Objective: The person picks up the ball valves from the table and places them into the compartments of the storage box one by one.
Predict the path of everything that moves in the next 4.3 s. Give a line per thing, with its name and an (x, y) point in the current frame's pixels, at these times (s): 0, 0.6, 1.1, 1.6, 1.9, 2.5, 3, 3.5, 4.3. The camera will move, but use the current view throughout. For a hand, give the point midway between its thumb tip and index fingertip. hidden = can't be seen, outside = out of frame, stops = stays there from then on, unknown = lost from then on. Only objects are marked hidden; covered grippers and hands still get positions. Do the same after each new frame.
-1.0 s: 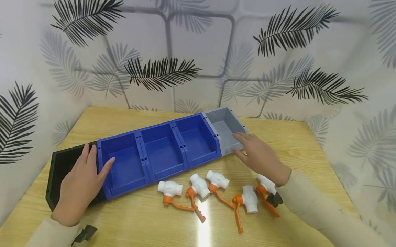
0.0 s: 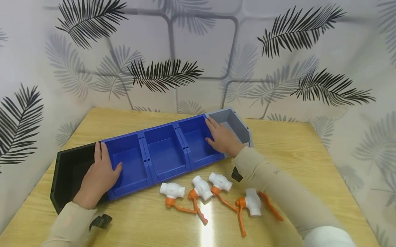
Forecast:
row of joined black, blue and gray storage bins: (165, 153) (166, 151) (169, 149) (176, 145) (181, 142) (189, 138) (195, 137) (197, 139) (200, 143)
left hand: (120, 150) (119, 148) (122, 144) (131, 136) (138, 132) (149, 125) (155, 123) (157, 125) (159, 129)
right hand: (206, 128) (209, 127) (214, 128) (221, 128) (225, 128) (234, 128) (239, 129) (242, 131) (245, 134)

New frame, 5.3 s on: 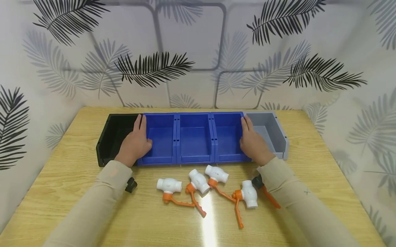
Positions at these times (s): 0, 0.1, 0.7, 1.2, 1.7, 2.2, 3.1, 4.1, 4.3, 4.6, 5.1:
white ball valve with orange handle: (264, 184) (264, 184) (264, 184) (264, 184) (264, 184) (264, 184) (260, 173) stops
left hand: (152, 127) (152, 126) (152, 122) (110, 112) (107, 121) stops
right hand: (240, 127) (240, 127) (238, 128) (256, 132) (271, 174) (263, 191) (258, 188) (261, 188) (262, 189) (262, 188) (262, 185)

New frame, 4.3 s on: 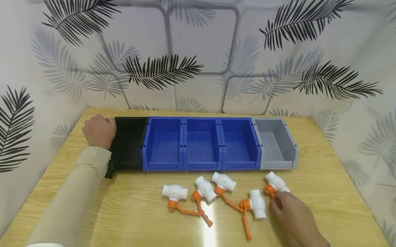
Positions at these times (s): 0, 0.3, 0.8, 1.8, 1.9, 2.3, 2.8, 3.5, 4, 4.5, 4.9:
white ball valve with orange handle: (275, 185) (276, 185) (275, 183) (275, 184) (276, 183) (281, 172) (283, 156) (274, 149) (269, 142) (266, 139) (265, 138)
right hand: (269, 198) (270, 197) (269, 193) (271, 196) (273, 195) (278, 185) (279, 170) (271, 161) (265, 152) (262, 148) (261, 147)

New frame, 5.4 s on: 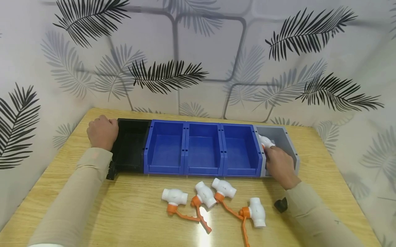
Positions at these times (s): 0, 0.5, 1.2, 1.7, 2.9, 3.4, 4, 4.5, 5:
white ball valve with orange handle: (254, 213) (254, 213) (254, 213) (254, 213) (254, 213) (254, 213) (255, 209) (255, 209) (254, 205)
right hand: (261, 151) (261, 151) (264, 154) (263, 154) (261, 184) (245, 220) (243, 221) (244, 222) (252, 217)

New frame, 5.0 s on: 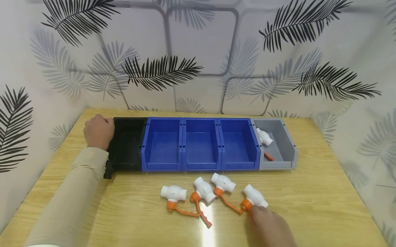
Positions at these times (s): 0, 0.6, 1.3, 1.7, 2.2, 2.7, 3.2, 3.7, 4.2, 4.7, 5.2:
white ball valve with orange handle: (253, 199) (252, 193) (253, 188) (253, 187) (253, 169) (245, 149) (236, 139) (232, 137) stops
right hand: (251, 211) (251, 204) (252, 198) (251, 197) (251, 182) (244, 163) (237, 152) (232, 148) (230, 147) stops

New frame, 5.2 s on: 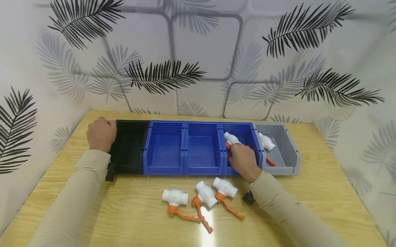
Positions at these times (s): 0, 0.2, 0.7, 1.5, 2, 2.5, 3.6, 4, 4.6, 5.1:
right hand: (230, 151) (230, 151) (230, 151) (230, 152) (240, 161) (240, 186) (227, 204) (226, 201) stops

